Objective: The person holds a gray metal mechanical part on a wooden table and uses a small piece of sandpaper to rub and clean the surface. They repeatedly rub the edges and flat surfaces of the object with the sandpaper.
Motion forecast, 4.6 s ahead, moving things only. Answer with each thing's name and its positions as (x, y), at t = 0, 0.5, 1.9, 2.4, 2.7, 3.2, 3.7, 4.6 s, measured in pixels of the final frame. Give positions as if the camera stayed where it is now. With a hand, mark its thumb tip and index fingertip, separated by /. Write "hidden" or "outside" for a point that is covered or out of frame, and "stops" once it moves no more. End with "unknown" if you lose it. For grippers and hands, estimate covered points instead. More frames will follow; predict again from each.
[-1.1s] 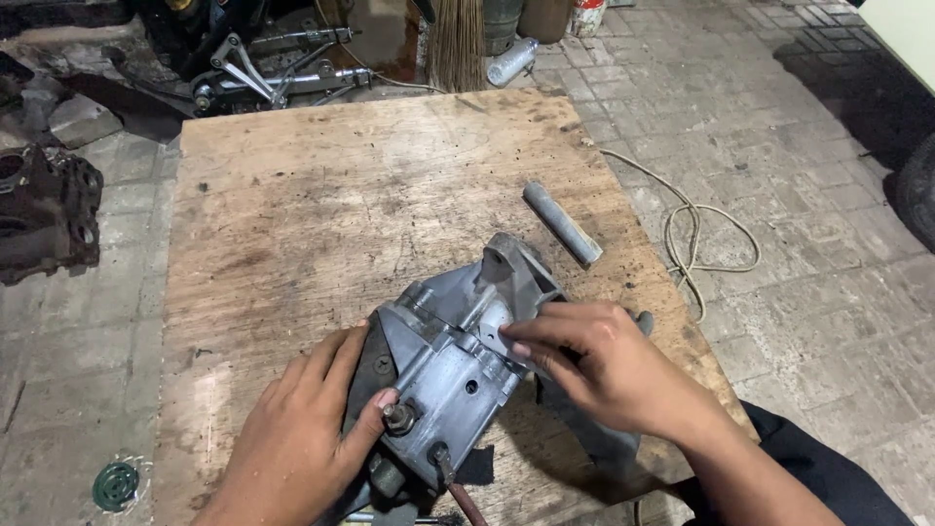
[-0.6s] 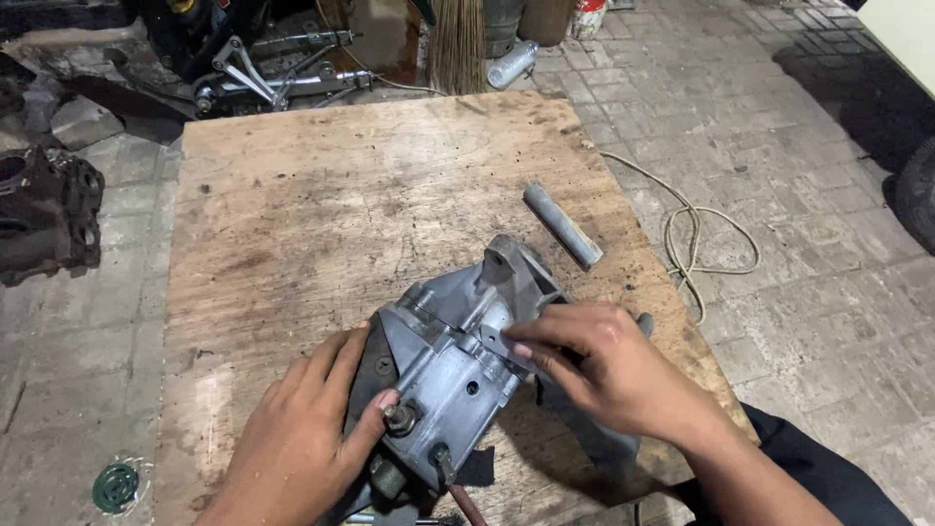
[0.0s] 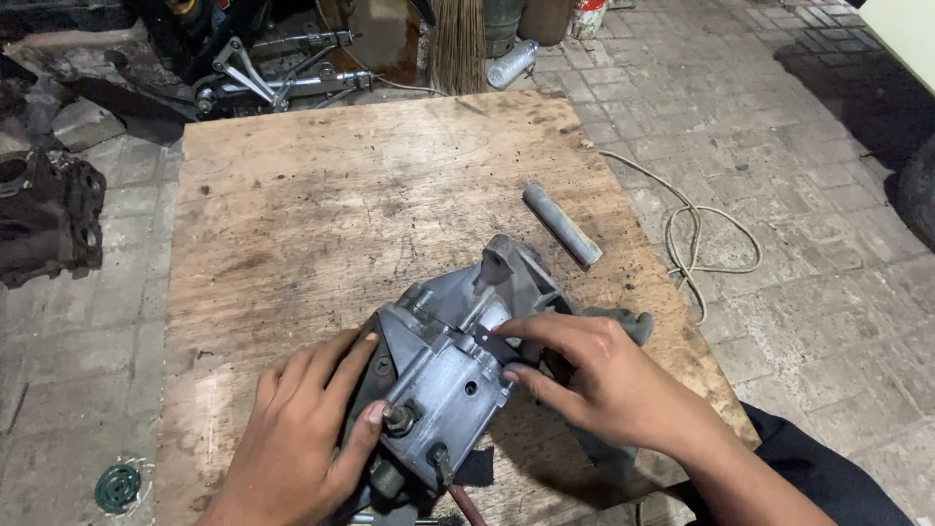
small dark piece of sandpaper: (495, 346) (486, 383) (507, 350) (502, 377) (505, 381) (515, 374) (518, 369) (526, 365)
left hand: (379, 408)/(371, 337) (379, 410)/(379, 345) (378, 413)/(396, 369) stops
right hand: (505, 378)/(496, 335) (503, 389)/(485, 359) (501, 377)/(513, 308) (497, 391)/(492, 362) (494, 399)/(486, 381) (502, 396)/(489, 385) (503, 393)/(499, 390) (513, 385)/(508, 383)

